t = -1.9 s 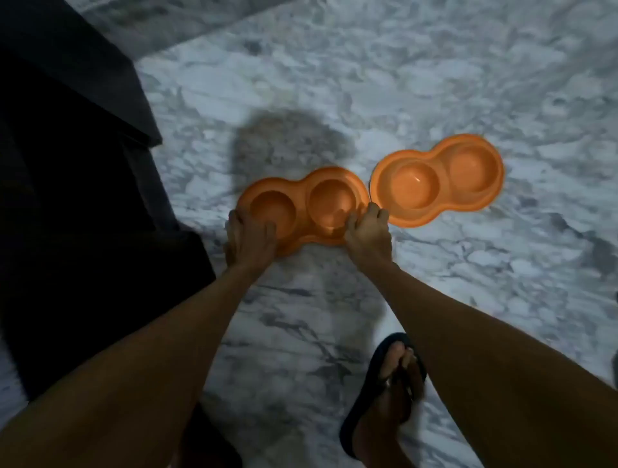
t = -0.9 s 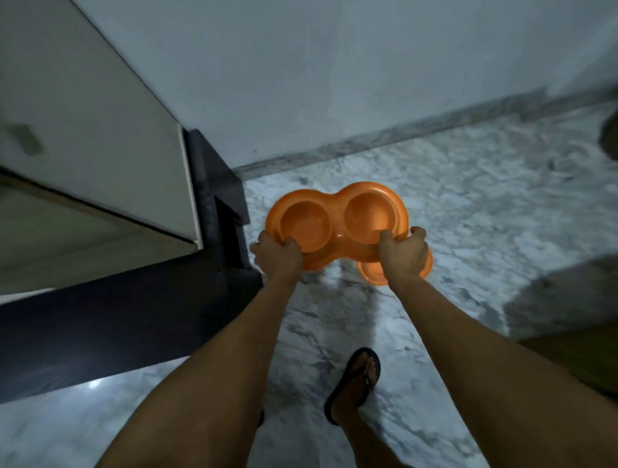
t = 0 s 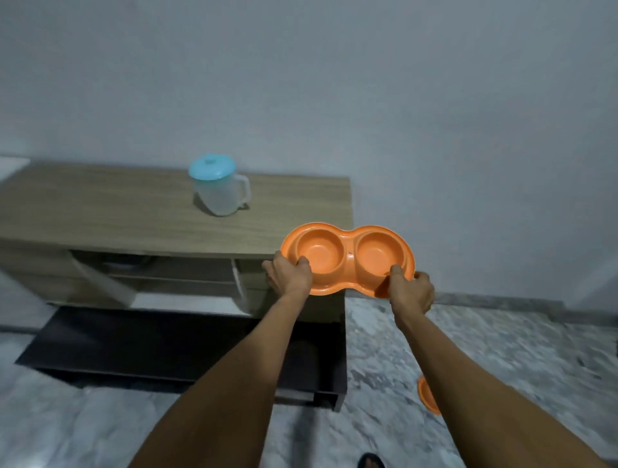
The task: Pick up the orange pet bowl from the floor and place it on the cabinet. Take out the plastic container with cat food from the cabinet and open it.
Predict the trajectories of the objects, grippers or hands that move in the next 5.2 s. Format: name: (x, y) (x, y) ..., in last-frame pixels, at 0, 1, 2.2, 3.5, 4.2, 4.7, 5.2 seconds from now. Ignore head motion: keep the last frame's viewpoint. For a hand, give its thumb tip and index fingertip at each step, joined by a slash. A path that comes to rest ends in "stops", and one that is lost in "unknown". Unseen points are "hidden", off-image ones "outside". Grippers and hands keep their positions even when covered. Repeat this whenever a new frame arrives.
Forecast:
orange double pet bowl: (349, 259) (145, 214) (162, 208) stops
clear plastic food container: hidden hidden hidden (132, 262) (132, 262) (132, 263) (84, 307)
blue-rimmed container lid with label: hidden hidden hidden hidden (118, 258) (122, 259) (69, 296)
left hand: (300, 256)/(287, 256) (97, 216)/(91, 225) (129, 200)/(123, 211) (19, 267)/(26, 276) (106, 264)/(106, 263) (109, 265)/(108, 263) (54, 302)/(60, 309)
right hand: (397, 265)/(410, 274) (178, 209)/(198, 217) (186, 205)/(203, 216) (106, 275)/(122, 282) (140, 266)/(144, 267) (139, 265)/(145, 264) (89, 304)/(89, 300)

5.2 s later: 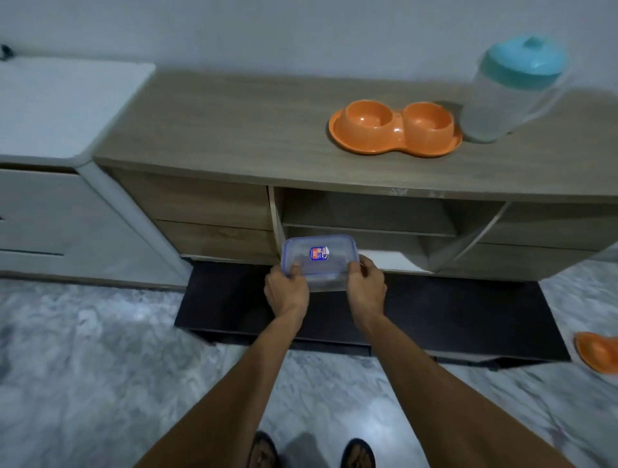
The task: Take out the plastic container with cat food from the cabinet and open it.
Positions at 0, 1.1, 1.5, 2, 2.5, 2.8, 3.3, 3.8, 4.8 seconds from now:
clear plastic food container: (321, 268) (280, 112) (278, 115) (284, 128) (285, 131) (285, 131) (281, 120) (284, 130) (279, 120)
blue-rimmed container lid with label: (320, 254) (277, 89) (275, 94) (282, 111) (284, 116) (284, 117) (281, 108) (284, 117) (280, 108)
left hand: (294, 262)/(290, 270) (244, 100)/(251, 107) (243, 102)/(249, 109) (237, 77)/(241, 100) (239, 83)/(239, 109) (239, 83)/(240, 107) (266, 95)/(247, 111) (265, 104)/(249, 114) (277, 106)/(275, 122)
right hand: (355, 265)/(345, 259) (306, 101)/(303, 100) (304, 103)/(305, 103) (321, 85)/(320, 105) (323, 91)/(316, 110) (323, 92)/(318, 111) (296, 61)/(302, 78) (271, 86)/(278, 102) (290, 90)/(309, 107)

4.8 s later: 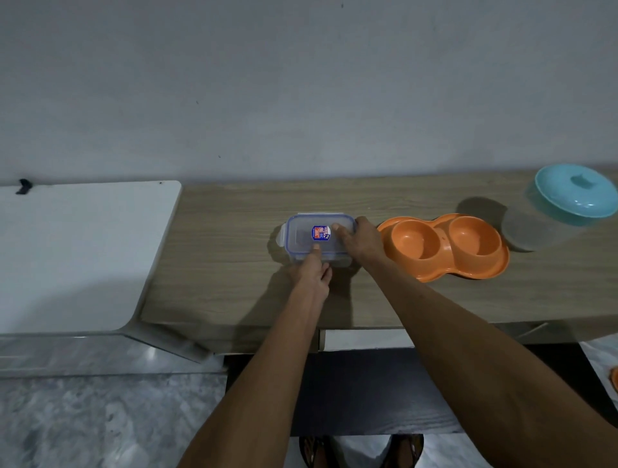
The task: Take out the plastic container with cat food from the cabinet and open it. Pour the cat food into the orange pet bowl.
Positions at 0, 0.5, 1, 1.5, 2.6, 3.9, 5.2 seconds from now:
clear plastic food container: (320, 243) (321, 244) (321, 241) (320, 239) (348, 221) (476, 202) (477, 205)
blue-rimmed container lid with label: (320, 233) (321, 230) (316, 186) (328, 200) (323, 204) stops
left hand: (323, 244)/(317, 250) (300, 247)/(302, 248) (290, 245)/(299, 252) (293, 245)/(301, 249) (296, 224)/(315, 237) (410, 272)/(385, 245) (410, 275)/(385, 245)
right hand: (333, 223)/(349, 229) (335, 220)/(361, 217) (342, 173)/(350, 171) (353, 193)/(354, 190) (374, 215)/(374, 215) (470, 205)/(498, 199) (474, 211)/(502, 200)

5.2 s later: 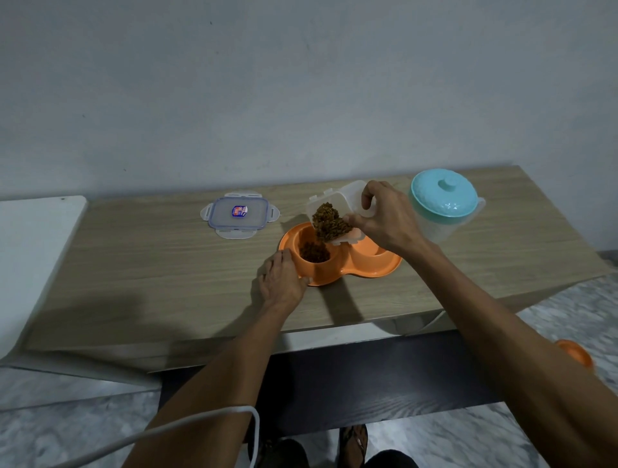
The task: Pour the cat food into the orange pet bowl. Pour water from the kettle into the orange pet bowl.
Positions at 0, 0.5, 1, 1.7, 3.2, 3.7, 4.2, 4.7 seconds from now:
clear plastic food container: (340, 212) (343, 211) (355, 216) (315, 191) (313, 200) stops
translucent pitcher with blue lid: (441, 204) (441, 204) (441, 204) (441, 204) (425, 209) (421, 207) (416, 192) (401, 193)
left hand: (311, 278)/(290, 251) (311, 278)/(289, 251) (312, 279)/(289, 251) (310, 276)/(287, 247) (381, 258)/(344, 229) (377, 259)/(344, 231) stops
right hand: (346, 217)/(367, 207) (349, 214)/(371, 205) (384, 215)/(387, 210) (344, 182)/(337, 184) (483, 170)/(470, 188) (475, 178)/(470, 194) (452, 144)/(458, 170) (421, 140)/(435, 161)

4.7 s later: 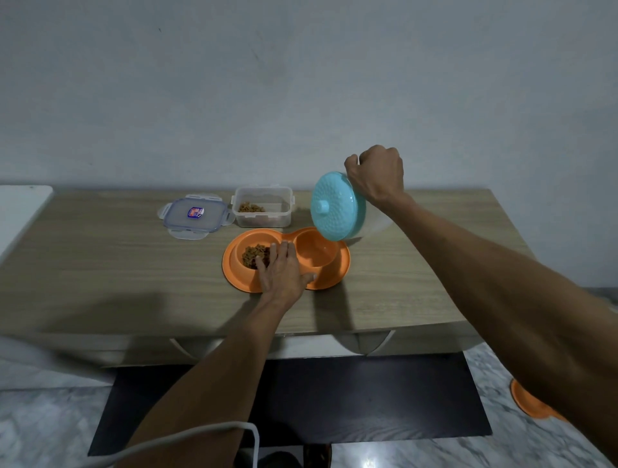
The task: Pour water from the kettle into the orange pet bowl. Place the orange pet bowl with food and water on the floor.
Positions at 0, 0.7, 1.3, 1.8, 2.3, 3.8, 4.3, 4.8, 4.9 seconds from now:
orange double pet bowl: (287, 259) (287, 259) (287, 259) (287, 259) (287, 259) (287, 259) (287, 258) (286, 265) (290, 272)
translucent pitcher with blue lid: (350, 206) (348, 211) (349, 209) (349, 209) (351, 210) (378, 211) stops
left hand: (316, 272)/(290, 240) (315, 272)/(291, 239) (315, 271)/(290, 239) (316, 271)/(290, 238) (316, 272)/(290, 239) (316, 273)/(290, 240) (254, 251)/(221, 253) (245, 261)/(231, 270) (248, 269)/(235, 276)
right hand: (358, 154)/(369, 175) (348, 158)/(359, 177) (348, 156)/(359, 175) (348, 156)/(358, 175) (358, 162)/(367, 180) (424, 197)/(411, 209) (357, 245)/(374, 261) (332, 256)/(344, 275) (338, 264)/(349, 283)

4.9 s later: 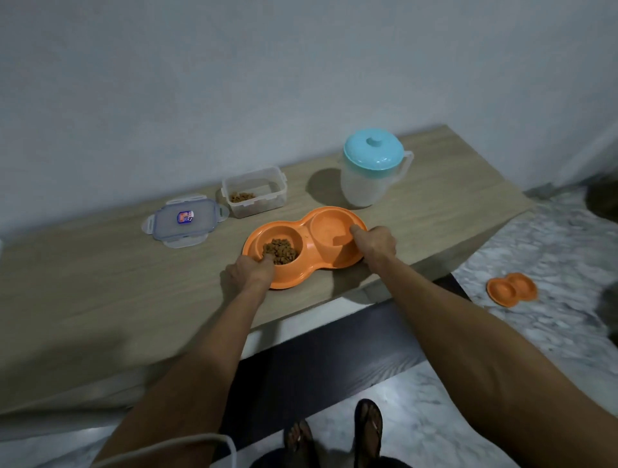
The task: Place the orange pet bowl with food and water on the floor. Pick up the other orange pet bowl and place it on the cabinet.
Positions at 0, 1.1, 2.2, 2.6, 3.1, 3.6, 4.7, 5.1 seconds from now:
orange double pet bowl: (305, 246) outside (533, 222) (473, 258) (442, 278) (438, 283) (423, 288) (423, 288)
orange double pet bowl: (512, 290) (512, 290) (512, 290) (512, 290) (512, 290) (512, 290) (511, 286) (534, 241)
left hand: (268, 255)/(254, 266) outside/(579, 227) (542, 217)/(523, 227) (479, 258)/(470, 264) (445, 281)/(447, 283) (443, 285)/(440, 287) (505, 289)/(491, 292) (529, 243)/(515, 248)
right hand: (351, 224)/(362, 239) outside (595, 212)/(592, 219) (514, 248)/(513, 252) (476, 271)/(479, 275) (474, 275)/(476, 280) (537, 282)/(535, 278) (567, 236)/(562, 232)

